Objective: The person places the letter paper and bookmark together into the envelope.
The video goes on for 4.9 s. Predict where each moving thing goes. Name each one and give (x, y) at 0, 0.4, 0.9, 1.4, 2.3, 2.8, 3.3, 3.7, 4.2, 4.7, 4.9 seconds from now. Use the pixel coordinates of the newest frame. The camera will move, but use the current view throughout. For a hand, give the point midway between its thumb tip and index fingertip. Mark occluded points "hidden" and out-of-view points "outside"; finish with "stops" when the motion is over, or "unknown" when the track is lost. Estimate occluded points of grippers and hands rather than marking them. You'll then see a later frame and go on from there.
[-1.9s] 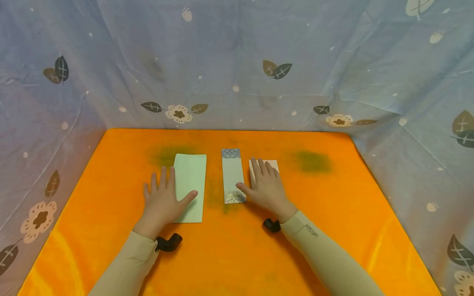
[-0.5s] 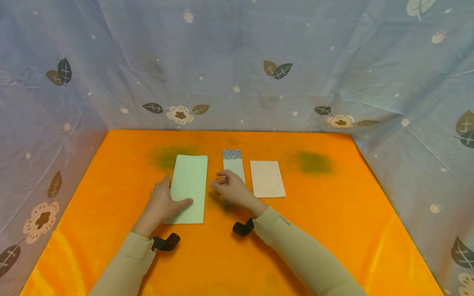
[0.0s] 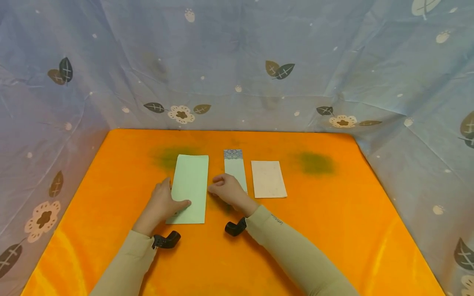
left hand: (178, 190) (181, 190) (180, 184) (177, 178) (178, 179) (178, 181) (183, 182) (189, 182) (193, 186) stops
right hand: (210, 186) (210, 187) (210, 186) (212, 183) (222, 171) (225, 173) (226, 174) (224, 174) (224, 176) (225, 176) (227, 173)

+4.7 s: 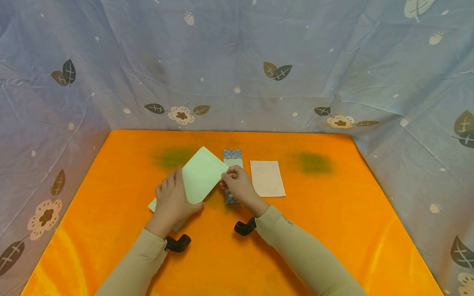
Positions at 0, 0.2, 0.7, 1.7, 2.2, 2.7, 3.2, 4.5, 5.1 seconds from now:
light green envelope: (193, 187) (191, 186) (187, 186) (183, 186) (184, 186) (183, 186) stops
right hand: (224, 175) (226, 172) (225, 172) (222, 178) (244, 168) (266, 165) (272, 162) (272, 167) (274, 171)

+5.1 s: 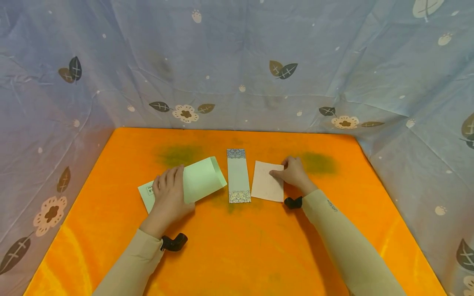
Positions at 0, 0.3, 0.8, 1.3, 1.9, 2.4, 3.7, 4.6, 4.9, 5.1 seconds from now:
light green envelope: (184, 185) (186, 185) (184, 185) (185, 185) (186, 185) hidden (189, 186) (195, 187) stops
folded pale pink letter paper: (268, 182) (265, 185) (264, 186) (265, 187) (267, 189) (269, 182) (263, 162) (250, 163) (247, 164) (246, 164)
right hand: (278, 170) (281, 170) (276, 174) (278, 173) (284, 175) (290, 171) (286, 162) (272, 163) (270, 163) (269, 163)

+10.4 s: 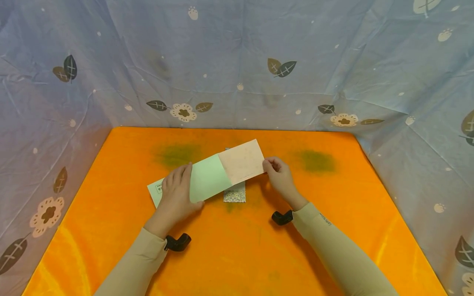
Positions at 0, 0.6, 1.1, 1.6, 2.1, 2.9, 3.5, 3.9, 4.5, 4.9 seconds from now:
folded pale pink letter paper: (241, 162) (239, 164) (237, 165) (235, 167) (234, 168) (232, 169) stops
right hand: (264, 162) (260, 164) (257, 165) (255, 168) (252, 169) (245, 173) (242, 175) (240, 177) (238, 179) (237, 179)

